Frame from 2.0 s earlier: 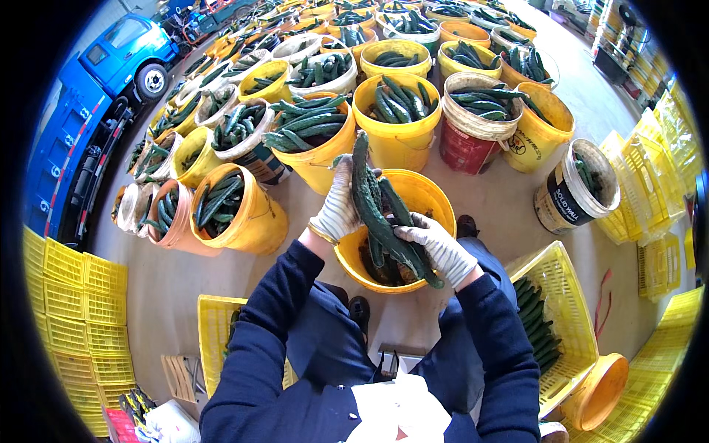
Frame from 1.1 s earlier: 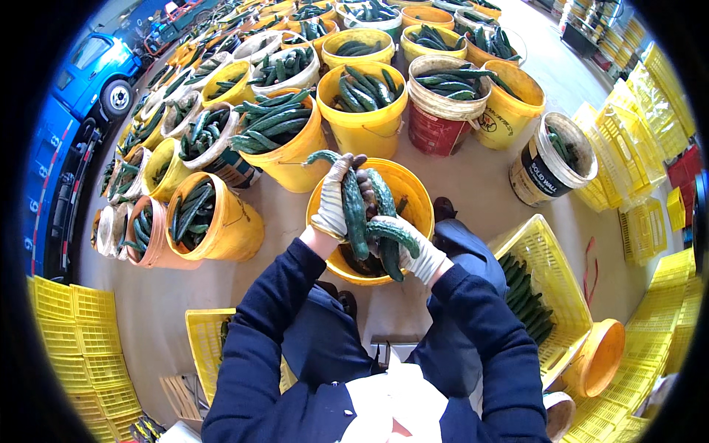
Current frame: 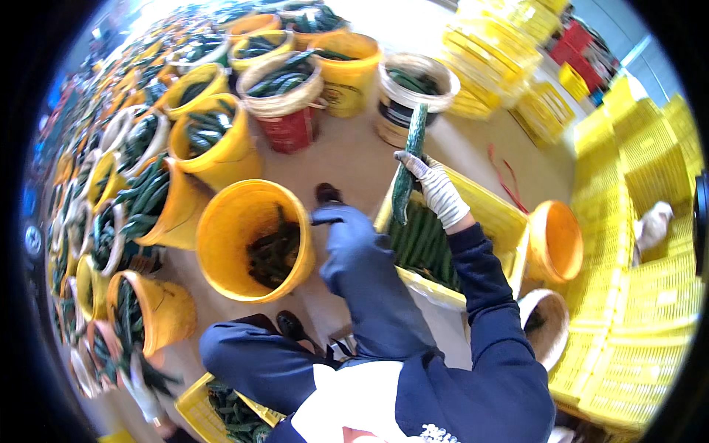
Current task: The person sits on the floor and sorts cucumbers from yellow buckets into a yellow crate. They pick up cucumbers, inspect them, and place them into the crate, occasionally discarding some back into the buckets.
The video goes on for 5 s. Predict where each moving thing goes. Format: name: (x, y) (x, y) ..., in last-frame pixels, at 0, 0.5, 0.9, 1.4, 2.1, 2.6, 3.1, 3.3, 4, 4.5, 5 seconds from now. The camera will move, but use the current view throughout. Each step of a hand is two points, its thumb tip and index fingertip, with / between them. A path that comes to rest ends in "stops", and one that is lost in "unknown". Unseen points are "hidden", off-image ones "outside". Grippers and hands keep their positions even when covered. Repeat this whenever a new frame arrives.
long dark green cucumber: (409, 164) (468, 239) (465, 248) (450, 253) (457, 255) (459, 253) hidden hidden hidden hidden hidden
slender green cucumber: hidden hidden hidden hidden hidden hidden hidden hidden hidden (280, 250) (197, 237)
left hand: (135, 360)/(131, 347) (201, 387)/(195, 385) (163, 347)/(160, 335) (166, 344)/(165, 334) (170, 344)/(168, 334) (181, 345)/(180, 337) (179, 339)/(176, 329) (185, 316)/(182, 305) (227, 245)/(226, 231) (295, 247)/(285, 235) (217, 241)/(212, 238)
right hand: (406, 156)/(399, 160) (460, 235)/(466, 240) (466, 256)/(464, 249) (443, 254)/(456, 253) (450, 259)/(462, 258) (454, 257)/(466, 259) (429, 245)/(439, 248) (431, 245)/(444, 247) (437, 241)/(451, 235) (475, 204)/(478, 199) (392, 163)/(387, 154)

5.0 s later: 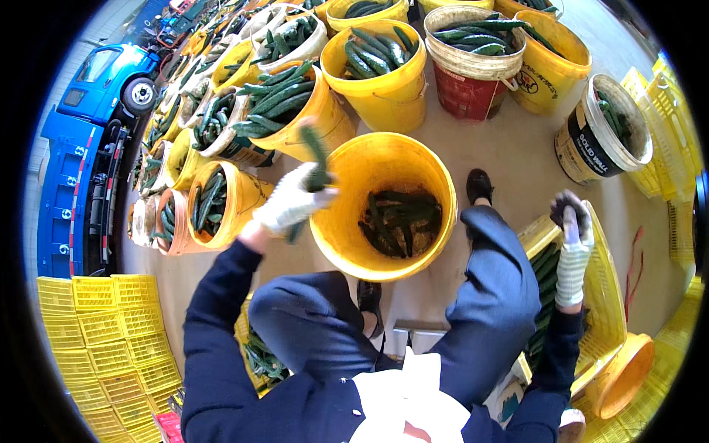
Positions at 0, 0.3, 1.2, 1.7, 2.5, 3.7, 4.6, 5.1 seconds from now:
slender green cucumber: (314, 177) (218, 320) hidden hidden hidden hidden hidden hidden
straight green cucumber: hidden hidden (393, 220) (392, 188) (549, 307) hidden hidden hidden
small curved cucumber: hidden hidden hidden (353, 166) hidden (217, 261) stops
dark green cucumber: hidden hidden hidden hidden hidden (398, 208) (365, 223) (634, 237)
bent dark cucumber: hidden hidden hidden hidden hidden (387, 215) (315, 250) (219, 213)
left hand: (336, 193)/(331, 183) (222, 316)/(220, 306) (368, 233)/(374, 222) (358, 237)/(361, 184) (209, 264)/(207, 251) (386, 220)/(394, 196) (344, 253)/(363, 232) (238, 220)/(247, 213)
right hand: (568, 210)/(567, 195) (517, 206)/(509, 178) (471, 221)/(470, 191) (368, 233)/(366, 221) (553, 300)/(562, 302) (561, 293)/(571, 286) (415, 235)/(396, 206) (609, 273)/(643, 240)

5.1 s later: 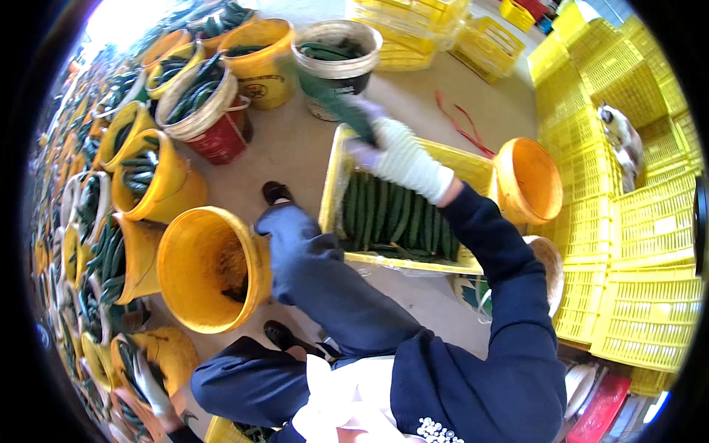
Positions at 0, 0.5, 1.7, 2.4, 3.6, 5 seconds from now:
dark green cucumber: (336, 105) (429, 213) hidden hidden hidden hidden
bright green cucumber: hidden hidden (251, 273) (165, 255) (411, 203) hidden
left hand: (146, 358)/(148, 349) (158, 392)/(156, 386) (236, 276)/(231, 276) (181, 254)/(175, 235) (187, 266)/(191, 255) (254, 299)/(259, 286)
right hand: (345, 147)/(350, 97) (424, 213)/(433, 210) (421, 230)/(425, 208) (390, 203)/(394, 193) (404, 217)/(419, 211) (411, 220)/(424, 201)

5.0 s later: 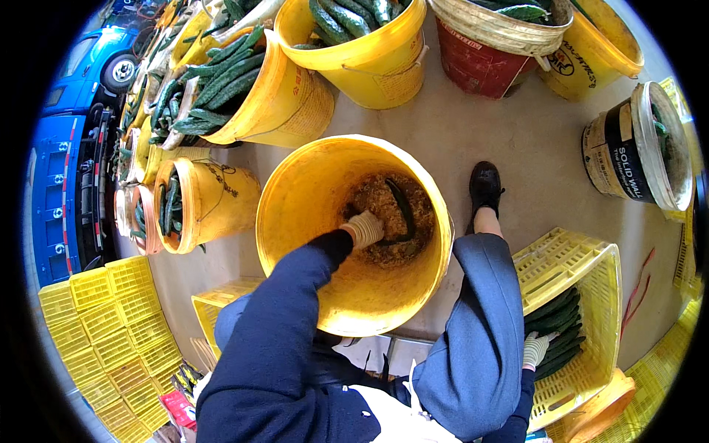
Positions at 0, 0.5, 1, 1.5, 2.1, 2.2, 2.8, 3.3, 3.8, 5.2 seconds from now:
yellow plastic bucket: (354, 235) (354, 235) (371, 212) (195, 169) (157, 429) (177, 438) outside outside stops
thin curved cucumbers: (402, 213) (409, 226) (191, 325) hidden hidden hidden hidden hidden hidden hidden
long slim cucumber: hidden hidden hidden (254, 402) (254, 402) (254, 402) (254, 402) (230, 363) (223, 360) hidden
left hand: (363, 239)/(378, 230) (398, 224)/(400, 218) (198, 341)/(193, 325) (177, 376)/(167, 317) (196, 421)/(190, 409) (210, 427)/(206, 419) (281, 432)/(285, 422) (255, 338)/(250, 338) (255, 347)/(250, 340) (215, 280)/(206, 273)
right hand: (537, 333)/(559, 332) (583, 297)/(596, 287) (462, 171)/(458, 166) (374, 106)/(435, 44) (153, 357)/(124, 332) (171, 299)/(148, 267) (269, 239)/(264, 206) (504, 286)/(490, 230) (400, 272)/(405, 226) (382, 303)/(381, 266)

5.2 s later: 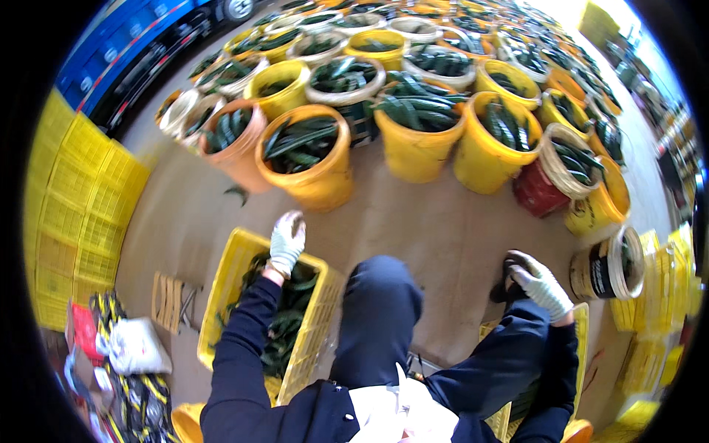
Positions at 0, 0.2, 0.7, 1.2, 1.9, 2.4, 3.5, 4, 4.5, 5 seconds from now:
orange-yellow bucket of cucumbers: (307, 155) (307, 155) (323, 161) (414, 211) (452, 260) stops
straight dark cucumber: hidden hidden hidden (407, 215) (455, 266) (534, 203) (522, 363) hidden hidden hidden
glossy green cucumber: hidden hidden hidden hidden hidden hidden (520, 328) (525, 326) (526, 362) (523, 351)
left hand: (304, 226)/(299, 214) (345, 157)/(337, 141) (336, 154)/(323, 160) (432, 261)/(419, 259) (444, 280)/(459, 269) (555, 220)/(554, 193) (441, 225)/(443, 219) (437, 231)/(439, 227) (430, 232)/(433, 229) (418, 234)/(420, 231)
right hand: (515, 270)/(511, 256) (507, 282)/(511, 263) (511, 297)/(515, 275) (519, 286)/(518, 268) (508, 268)/(508, 260) (532, 284)/(562, 249) (516, 357)/(517, 365) (520, 326)/(519, 334) (537, 359)/(529, 361) (530, 349)/(541, 342)

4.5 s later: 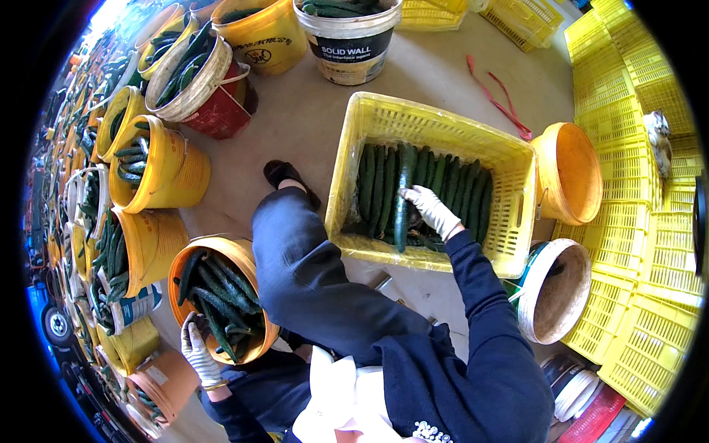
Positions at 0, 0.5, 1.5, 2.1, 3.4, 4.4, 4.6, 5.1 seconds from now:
glossy green cucumber: (402, 197) (387, 195) hidden hidden hidden hidden hidden hidden
short curved cucumber: hidden hidden (214, 321) (169, 323) hidden hidden hidden hidden
bumpy green cucumber: hidden hidden (238, 298) (238, 298) (222, 324) (497, 204) (489, 214) (431, 239)
left hand: (192, 324)/(194, 313) (195, 332)/(197, 322) (217, 307)/(205, 301) (183, 332)/(157, 316) (218, 386)/(205, 361) (229, 277)/(203, 271) stops
right hand: (399, 188)/(400, 196) (387, 188)/(383, 171) (353, 150)/(360, 155) (280, 149)/(274, 142) (203, 329)/(173, 336) (493, 206)/(501, 211) (486, 214)/(496, 218) (458, 246)/(458, 240)

